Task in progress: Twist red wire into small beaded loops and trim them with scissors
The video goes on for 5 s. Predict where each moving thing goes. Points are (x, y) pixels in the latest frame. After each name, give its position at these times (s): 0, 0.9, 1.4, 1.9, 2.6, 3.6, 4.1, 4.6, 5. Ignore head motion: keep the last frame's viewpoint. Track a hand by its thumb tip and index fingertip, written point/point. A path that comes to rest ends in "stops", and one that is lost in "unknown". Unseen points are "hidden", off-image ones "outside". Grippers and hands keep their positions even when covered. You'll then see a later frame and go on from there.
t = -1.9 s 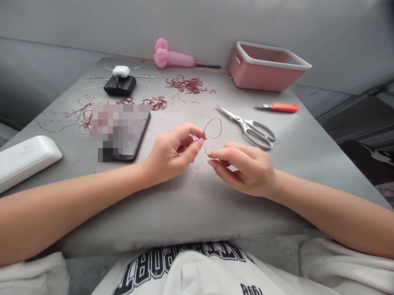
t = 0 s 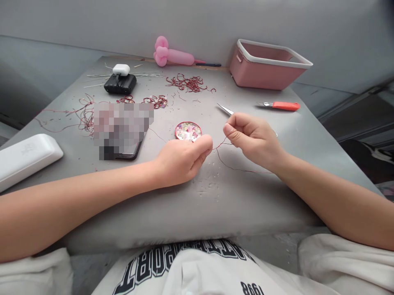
silver scissors: (227, 111) (227, 111) (227, 111) (227, 111) (227, 111) (227, 111) (227, 111) (227, 111) (243, 119)
left hand: (205, 153)/(203, 157) (200, 147)/(200, 153) (213, 156)/(205, 154) (203, 134)/(189, 154) (208, 128)/(176, 146) (209, 156)/(184, 166) (207, 166)/(183, 180) (194, 157)/(184, 166) (186, 144)/(177, 154)
right hand: (219, 129)/(232, 139) (229, 143)/(227, 143) (219, 146)/(217, 152) (223, 144)/(216, 149) (253, 125)/(252, 138) (269, 52)/(263, 87) (289, 25)/(258, 55) (240, 120)/(243, 117) (256, 134)/(256, 130)

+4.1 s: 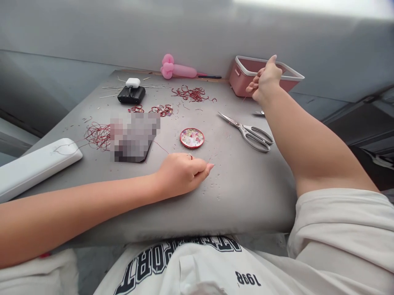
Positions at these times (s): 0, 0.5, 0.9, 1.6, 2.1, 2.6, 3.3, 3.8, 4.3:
silver scissors: (243, 129) (243, 129) (241, 126) (256, 140) (249, 153) (237, 155) (228, 153) (227, 155) (245, 155)
left hand: (209, 167)/(188, 179) (197, 159)/(188, 168) (190, 148)/(182, 156) (191, 144)/(184, 150) (190, 143)/(184, 155) (188, 145)/(185, 159) (191, 144)/(185, 159) (191, 144)/(185, 159) (194, 149)/(185, 161)
right hand: (278, 49)/(253, 71) (238, 127)/(241, 125) (254, 140)/(254, 136) (258, 154)/(272, 158) (262, 151)/(266, 180) (245, 149)/(248, 181) (234, 152)/(239, 176) (228, 161)/(243, 179) (240, 166)/(261, 172)

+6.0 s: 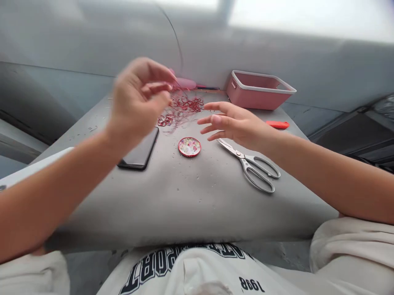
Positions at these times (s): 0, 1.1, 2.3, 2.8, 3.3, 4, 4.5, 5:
tangled bundle of red wire: (174, 115) (233, 114) (230, 119) stops
short strand of red wire: (214, 125) (214, 125) hidden (208, 136) (206, 129) (214, 118) (210, 120) (220, 122)
left hand: (178, 102)/(180, 90) (163, 140)/(147, 128) (195, 164)/(205, 143) (191, 155)/(196, 128) (190, 153)/(185, 125) (193, 148)/(192, 153) (187, 143)/(193, 149) (195, 145)/(195, 157)
right hand: (204, 120)/(203, 112) (256, 99)/(256, 98) (245, 127)/(244, 128) (226, 154)/(227, 153) (235, 146)/(226, 144) (236, 136)/(237, 135) (217, 158)/(221, 155) (216, 168)/(221, 163)

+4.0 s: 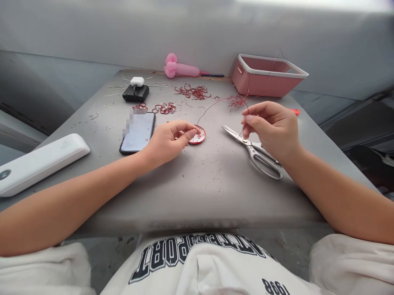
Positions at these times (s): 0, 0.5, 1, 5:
silver scissors: (251, 147) (251, 147) (251, 147) (288, 92)
short strand of red wire: (220, 99) (216, 101) (228, 102) (191, 78)
left hand: (197, 131)/(197, 138) (192, 126)/(198, 133) (201, 127)/(200, 142) (189, 122)/(185, 119)
right hand: (245, 118)/(245, 117) (225, 140)/(228, 139) (224, 150)/(228, 147) (258, 111)/(267, 114)

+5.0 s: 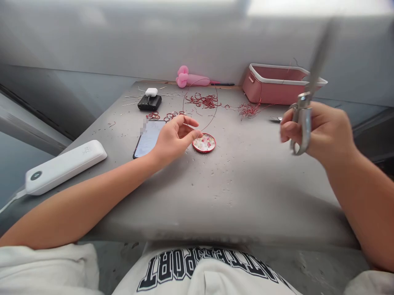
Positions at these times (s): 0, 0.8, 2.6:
silver scissors: (305, 102) (253, 141) (253, 138)
short strand of red wire: (203, 89) (218, 100) (207, 117)
left hand: (200, 132)/(196, 128) (199, 138)/(199, 134) (195, 139)/(196, 134)
right hand: (272, 122)/(282, 125) (274, 140)/(256, 175) (269, 147)/(260, 173)

